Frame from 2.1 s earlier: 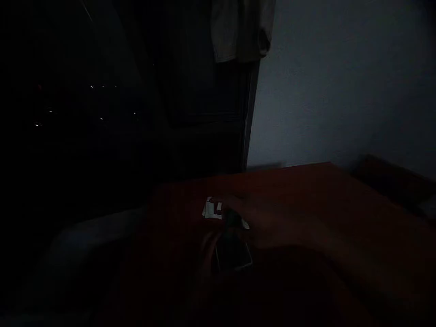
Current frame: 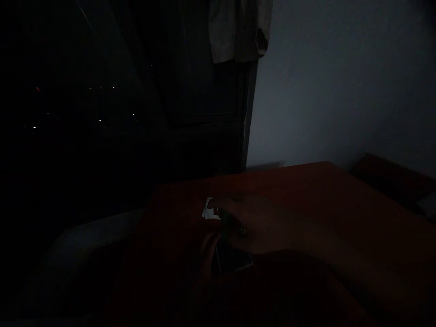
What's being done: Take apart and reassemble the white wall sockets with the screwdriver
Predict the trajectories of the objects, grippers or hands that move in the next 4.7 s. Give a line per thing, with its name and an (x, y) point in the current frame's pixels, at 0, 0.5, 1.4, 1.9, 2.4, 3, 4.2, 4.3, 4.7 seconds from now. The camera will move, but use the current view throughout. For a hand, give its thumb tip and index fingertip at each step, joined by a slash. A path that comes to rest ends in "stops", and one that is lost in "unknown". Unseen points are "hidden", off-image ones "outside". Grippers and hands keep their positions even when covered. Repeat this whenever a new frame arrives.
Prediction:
green-handled screwdriver: (228, 223) (233, 219) (231, 219) (228, 225) (229, 225) (231, 219) (231, 219) (231, 219) (253, 221)
right hand: (226, 234)/(212, 210) (222, 220)/(226, 206) (226, 223)/(222, 208) (229, 236)/(212, 207) (226, 238)/(216, 210) (222, 224)/(223, 208) (231, 229)/(219, 205) (230, 227)/(222, 206) (259, 220)/(249, 202)

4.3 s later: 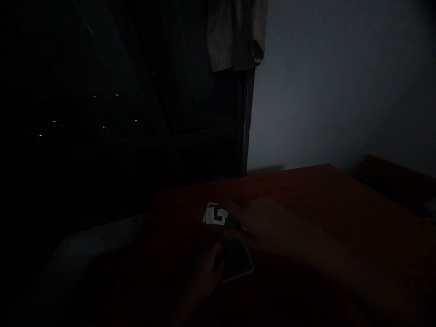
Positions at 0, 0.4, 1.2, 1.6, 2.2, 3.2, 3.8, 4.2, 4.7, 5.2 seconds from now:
green-handled screwdriver: (231, 224) (252, 227) (256, 229) (248, 230) (257, 233) (265, 232) (266, 244) (260, 243) (255, 239) (255, 239)
left hand: (220, 260)/(226, 256) (218, 259)/(222, 261) (219, 254)/(222, 258) (218, 258)/(221, 258) (222, 257)/(223, 257) (202, 238)/(202, 244) (181, 252)/(184, 254) (183, 252)/(186, 250) (191, 253)/(193, 245) (239, 281)/(235, 244)
right hand: (230, 232)/(222, 212) (259, 226)/(248, 208) (264, 231)/(253, 211) (249, 237)/(239, 219) (265, 237)/(253, 213) (275, 230)/(269, 219) (282, 230)/(281, 241) (274, 242)/(264, 244) (263, 248)/(257, 242) (263, 249)/(258, 247)

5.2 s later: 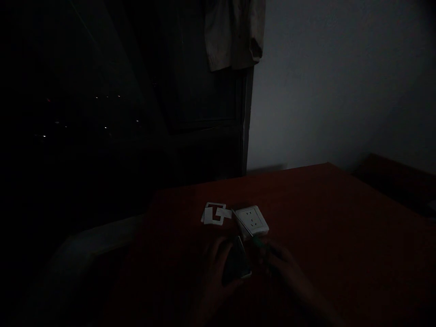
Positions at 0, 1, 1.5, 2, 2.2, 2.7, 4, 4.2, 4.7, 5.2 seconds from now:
green-handled screwdriver: (253, 239) (254, 239) (254, 239) (245, 248) (252, 248) (253, 230) (250, 233) stops
dark switch base plate: (233, 261) (215, 242) (195, 231) (204, 240) (206, 243) (217, 249) stops
white mounting box: (234, 265) (232, 266) (232, 266) (230, 265) (237, 263) (236, 241) (161, 211) (157, 212) stops
left hand: (237, 281)/(234, 244) (217, 255)/(214, 224) (196, 239)/(193, 217) (206, 252)/(208, 225) (209, 255)/(212, 226) (223, 268)/(214, 219) (171, 213)/(164, 201) (195, 220)/(194, 206) (212, 226)/(215, 206) (215, 231)/(217, 210)
right hand: (261, 249)/(257, 248) (261, 249)/(256, 250) (261, 250)/(255, 247) (248, 262)/(240, 247) (257, 264)/(246, 252) (254, 243)/(246, 228) (252, 243)/(246, 237) stops

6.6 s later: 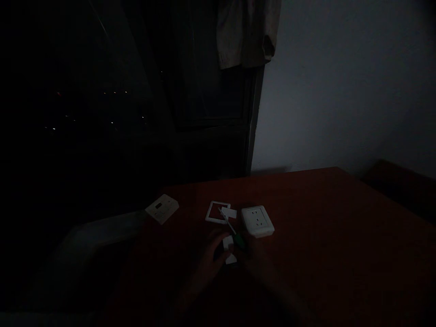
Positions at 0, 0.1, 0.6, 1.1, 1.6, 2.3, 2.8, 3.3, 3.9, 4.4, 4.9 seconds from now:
white switch rocker: (229, 213) (229, 213) (229, 213) (229, 213) (230, 211) (216, 242) (220, 251) (220, 252) (221, 254) stops
left hand: (227, 251)/(232, 235) (227, 252)/(234, 236) (228, 251)/(233, 236) (225, 226)/(224, 212) (237, 212)/(229, 206) (213, 255)/(221, 226) (216, 261)/(225, 236) (216, 247)/(217, 235) (222, 249)/(221, 237) (222, 249)/(221, 237) (218, 246)/(220, 237)
right hand: (234, 246)/(233, 241) (234, 246)/(233, 241) (234, 246)/(233, 238) (244, 245)/(240, 242) (244, 244)/(240, 245) (243, 246)/(238, 244) (242, 245)/(236, 243) (237, 243)/(235, 236) (230, 248)/(235, 234) stops

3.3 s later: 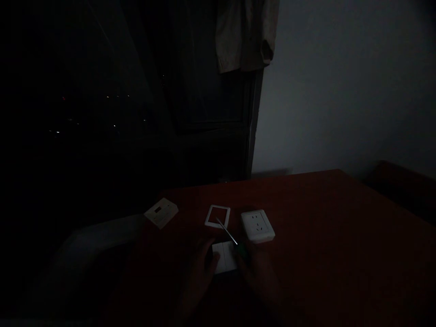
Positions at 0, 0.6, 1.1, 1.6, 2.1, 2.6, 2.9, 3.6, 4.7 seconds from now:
green-handled screwdriver: (237, 245) (233, 242) (232, 242) (233, 242) (233, 242) (234, 243) (238, 246) (251, 248) (252, 247)
white switch rocker: (230, 255) (230, 258) (230, 259) (231, 259) (232, 261) (233, 262) (234, 262) stops
white switch rocker: (219, 258) (221, 261) (220, 262) (221, 262) (222, 264) (222, 264) (223, 265) (223, 264) (226, 265)
white square trim frame: (218, 216) (218, 216) (218, 216) (218, 216) (218, 216) (218, 216) (218, 216) (216, 216) (233, 263)
left hand: (215, 253)/(216, 240) (221, 256)/(220, 242) (221, 256)/(220, 242) (217, 252)/(219, 242) (220, 257)/(220, 243) (223, 267)/(221, 243) (215, 249)/(215, 232) (220, 227)/(221, 205) (228, 287)/(232, 245)
right hand: (237, 249)/(235, 242) (230, 254)/(235, 239) (229, 254)/(236, 237) (229, 253)/(236, 239) (230, 253)/(235, 240) (234, 250)/(234, 244) (239, 252)/(236, 243) (249, 256)/(244, 254) (250, 255)/(244, 252)

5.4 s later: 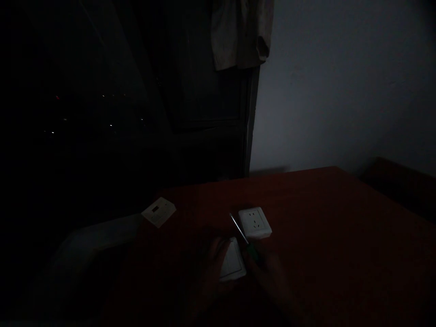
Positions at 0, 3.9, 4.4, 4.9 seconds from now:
green-handled screwdriver: (249, 244) (248, 245) (248, 245) (267, 230)
white switch rocker: (234, 258) hidden hidden (158, 240)
white square trim frame: (230, 260) hidden hidden (154, 241)
right hand: (246, 252)/(242, 249) (248, 255)/(244, 250) (248, 256)/(244, 249) (264, 240)/(260, 239)

